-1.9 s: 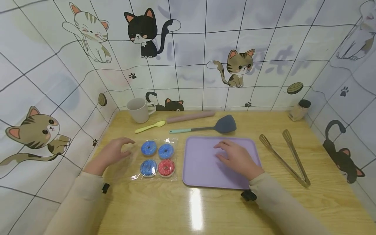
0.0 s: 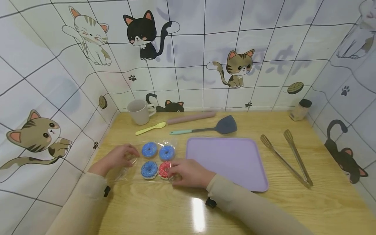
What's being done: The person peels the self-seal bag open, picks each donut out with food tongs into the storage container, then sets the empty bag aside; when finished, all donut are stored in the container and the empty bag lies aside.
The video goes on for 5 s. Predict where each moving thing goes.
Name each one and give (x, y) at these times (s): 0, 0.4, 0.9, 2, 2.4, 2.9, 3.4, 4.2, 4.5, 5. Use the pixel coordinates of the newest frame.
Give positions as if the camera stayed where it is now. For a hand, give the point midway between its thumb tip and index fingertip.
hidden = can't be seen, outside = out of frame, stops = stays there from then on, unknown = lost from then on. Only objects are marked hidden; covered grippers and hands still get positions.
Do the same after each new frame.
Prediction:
right hand: (173, 183) (175, 182) (175, 181) (183, 176) (180, 172) (173, 170) (173, 173) (178, 171) (182, 169) (187, 170)

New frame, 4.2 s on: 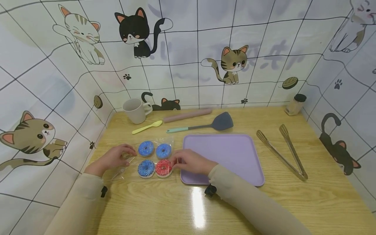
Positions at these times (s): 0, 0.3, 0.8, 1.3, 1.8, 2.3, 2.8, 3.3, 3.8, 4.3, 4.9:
right hand: (174, 168) (179, 166) (183, 167) (181, 162) (175, 156) (172, 153) (171, 154) (171, 155) (173, 153) (179, 151) (185, 153)

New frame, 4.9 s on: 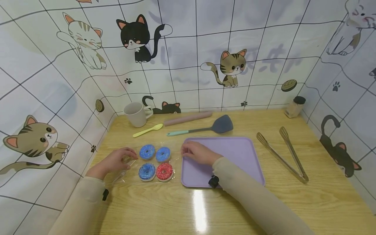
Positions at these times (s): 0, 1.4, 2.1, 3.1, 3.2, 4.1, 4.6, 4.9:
left hand: (136, 163) (142, 156) (153, 158) (151, 153) (150, 152) (147, 148) stops
right hand: (185, 156) (183, 160) (184, 162) (184, 163) (184, 162) (187, 161) (214, 154) (238, 149)

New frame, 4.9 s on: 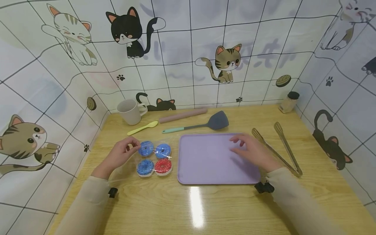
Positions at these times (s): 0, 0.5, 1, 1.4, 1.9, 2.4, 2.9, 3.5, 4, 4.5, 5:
metal food tongs: (282, 151) (282, 151) (282, 151) (281, 151) (281, 151) (281, 145) (269, 139) (240, 140) (214, 145) (203, 148) (196, 149)
right hand: (233, 145) (269, 144) (286, 149) (287, 152) (288, 152) (289, 149) (278, 144) (249, 144) (224, 148) (212, 151) (204, 150)

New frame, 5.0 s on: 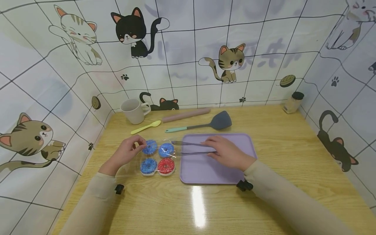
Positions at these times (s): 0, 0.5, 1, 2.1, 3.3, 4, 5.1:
metal food tongs: (198, 148) (195, 148) (193, 149) (210, 150) (267, 148) (267, 148) (232, 149)
blue frosted donut: (167, 150) (167, 150) (167, 150) (182, 148) (235, 141) stops
right hand: (206, 150) (202, 149) (200, 149) (219, 151) (278, 152) (277, 151) (242, 152)

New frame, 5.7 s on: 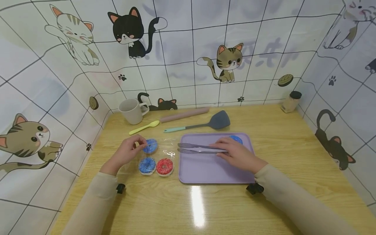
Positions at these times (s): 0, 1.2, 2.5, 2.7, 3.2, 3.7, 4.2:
metal food tongs: (206, 149) (193, 159) (192, 158) (195, 156) (209, 152) (220, 149) (229, 147)
red frosted donut: (164, 166) (164, 166) (164, 163) (167, 161) (178, 153) (189, 147) (198, 145)
right hand: (216, 151) (205, 157) (203, 157) (207, 156) (220, 153) (230, 151) (238, 149)

